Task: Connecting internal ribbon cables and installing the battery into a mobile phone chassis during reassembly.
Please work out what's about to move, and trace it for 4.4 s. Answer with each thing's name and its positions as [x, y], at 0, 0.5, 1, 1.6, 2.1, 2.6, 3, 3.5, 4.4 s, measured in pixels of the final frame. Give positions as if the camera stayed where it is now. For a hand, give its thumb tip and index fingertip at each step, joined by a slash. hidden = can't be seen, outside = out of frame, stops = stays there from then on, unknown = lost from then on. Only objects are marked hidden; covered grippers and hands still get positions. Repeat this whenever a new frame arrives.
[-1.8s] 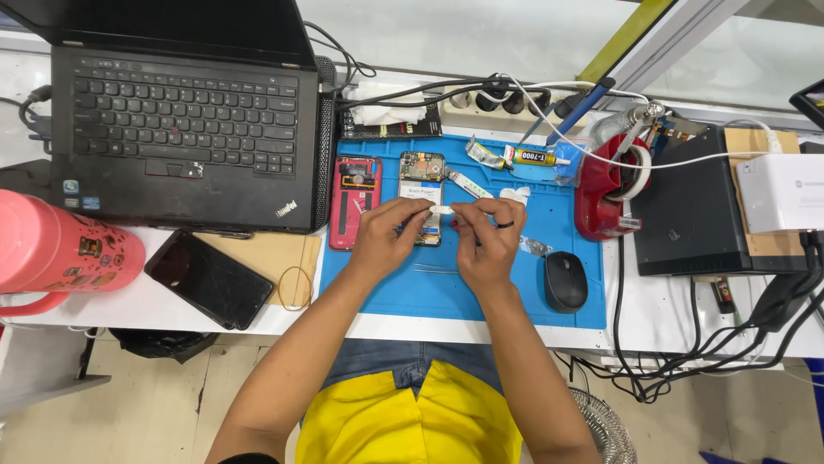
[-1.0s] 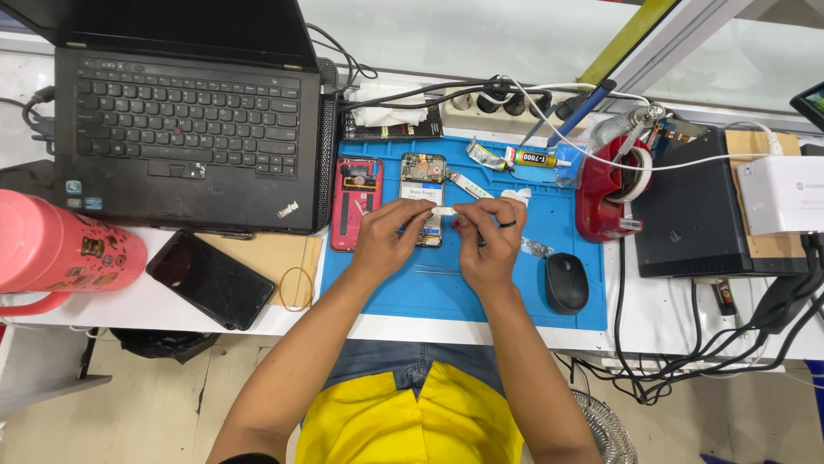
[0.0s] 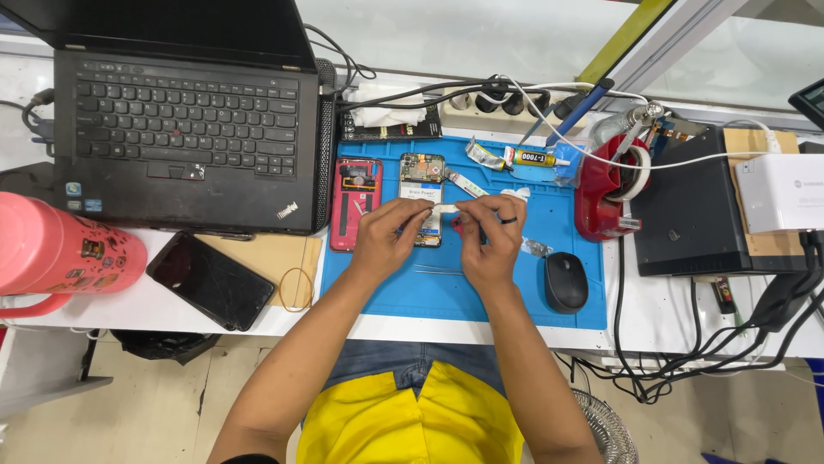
small rolled white tissue: [445, 209] [446, 207] [446, 207] [461, 198] [454, 213] [458, 213] [457, 207] [438, 214] [446, 208]
right hand: [467, 206]/[453, 210] [467, 204]/[454, 206] [470, 204]/[454, 208] [483, 200]/[470, 197] [450, 213]/[444, 208] [446, 216]/[443, 209] [466, 214]/[454, 197] [454, 211]/[445, 215] [467, 205]/[457, 210]

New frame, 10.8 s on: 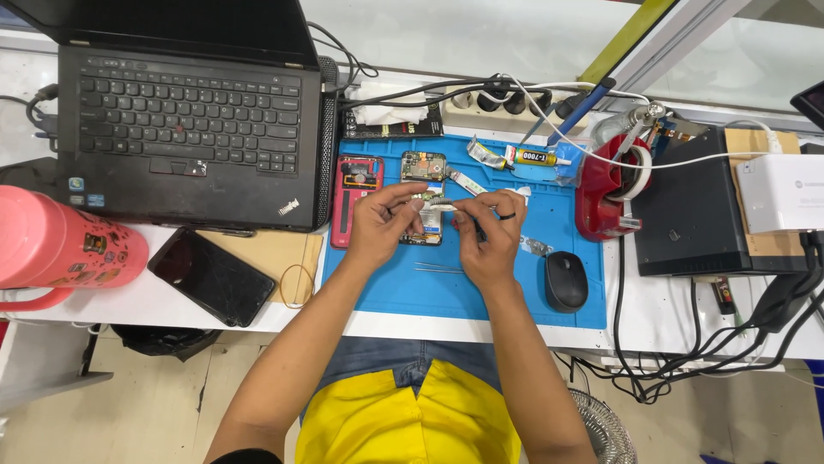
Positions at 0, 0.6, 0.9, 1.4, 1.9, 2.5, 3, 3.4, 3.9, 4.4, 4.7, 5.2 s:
small rolled white tissue: [442, 208] [441, 209] [438, 212] [461, 201] [462, 206] [450, 218] [436, 210] [447, 205] [437, 210] [434, 213] [435, 210] [443, 206]
small green circuit board: [429, 197] [430, 200] [431, 201] [432, 202] [438, 218] [431, 218] [427, 202] stops
left hand: [420, 204]/[424, 187] [422, 206]/[429, 191] [424, 206]/[430, 191] [424, 210]/[429, 191] [435, 224]/[440, 214] [432, 215]/[437, 208] [420, 205]/[422, 196] stops
right hand: [461, 205]/[452, 211] [458, 207]/[450, 214] [455, 206]/[447, 215] [455, 210]/[452, 203] [452, 206]/[446, 202] [446, 219]/[446, 217] [455, 208]/[446, 212] [468, 203]/[459, 210] [455, 208]/[449, 214] [452, 211]/[447, 215] [454, 209]/[449, 213] [467, 202]/[455, 212]

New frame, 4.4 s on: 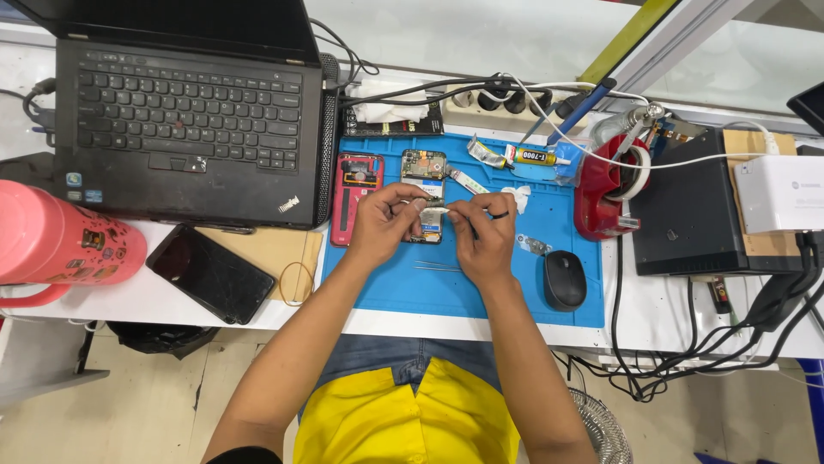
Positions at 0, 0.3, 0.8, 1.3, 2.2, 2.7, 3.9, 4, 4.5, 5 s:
small rolled white tissue: [435, 211] [436, 209] [445, 205] [456, 201] [443, 207] [454, 207] [475, 194] [469, 196] [468, 207] [474, 194]
right hand: [453, 209]/[448, 213] [455, 207]/[451, 212] [469, 201]/[457, 210] [481, 200]/[467, 208] [462, 205]/[454, 210] [474, 204]/[462, 210] [500, 201]/[481, 201] [477, 204]/[465, 202] [456, 207]/[454, 206] [483, 209]/[470, 186]

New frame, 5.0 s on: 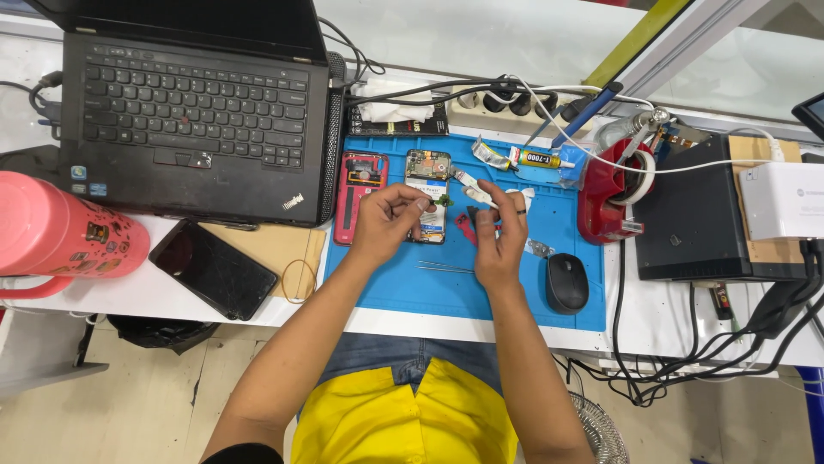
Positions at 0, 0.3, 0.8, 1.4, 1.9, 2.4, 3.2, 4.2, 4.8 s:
small rolled white tissue: [479, 195] [459, 200] [453, 201] [461, 198] [459, 198] [444, 207] [459, 197] [464, 206] [434, 214]
right hand: [488, 209]/[475, 186] [485, 201]/[475, 206] [474, 202]/[469, 208] [483, 197]/[472, 203] [483, 198]/[473, 203] [465, 203]/[458, 211] [479, 196]/[471, 205] [453, 207]/[451, 209] [449, 211]/[444, 218]

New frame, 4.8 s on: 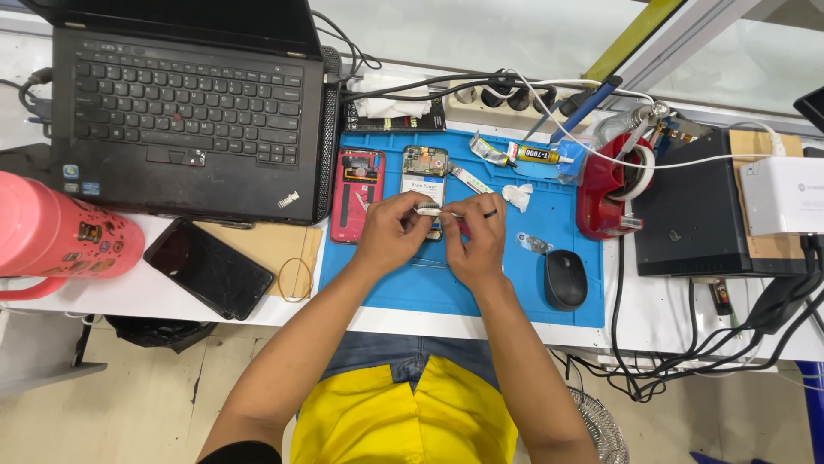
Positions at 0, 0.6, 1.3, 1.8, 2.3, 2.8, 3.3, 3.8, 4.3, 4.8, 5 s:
small rolled white tissue: [430, 211] [455, 204] [464, 205] [462, 209] [457, 217] [469, 208] [474, 202] [454, 205] [453, 200] [454, 199] [446, 204]
right hand: [445, 208]/[441, 215] [457, 204]/[453, 206] [453, 206]/[452, 199] [450, 207]/[447, 200] [451, 212]/[447, 206] [459, 208]/[456, 203] [469, 202]/[463, 199] [475, 205]/[464, 204] [477, 198]/[464, 203] [478, 197]/[464, 203] [468, 200]/[456, 206]

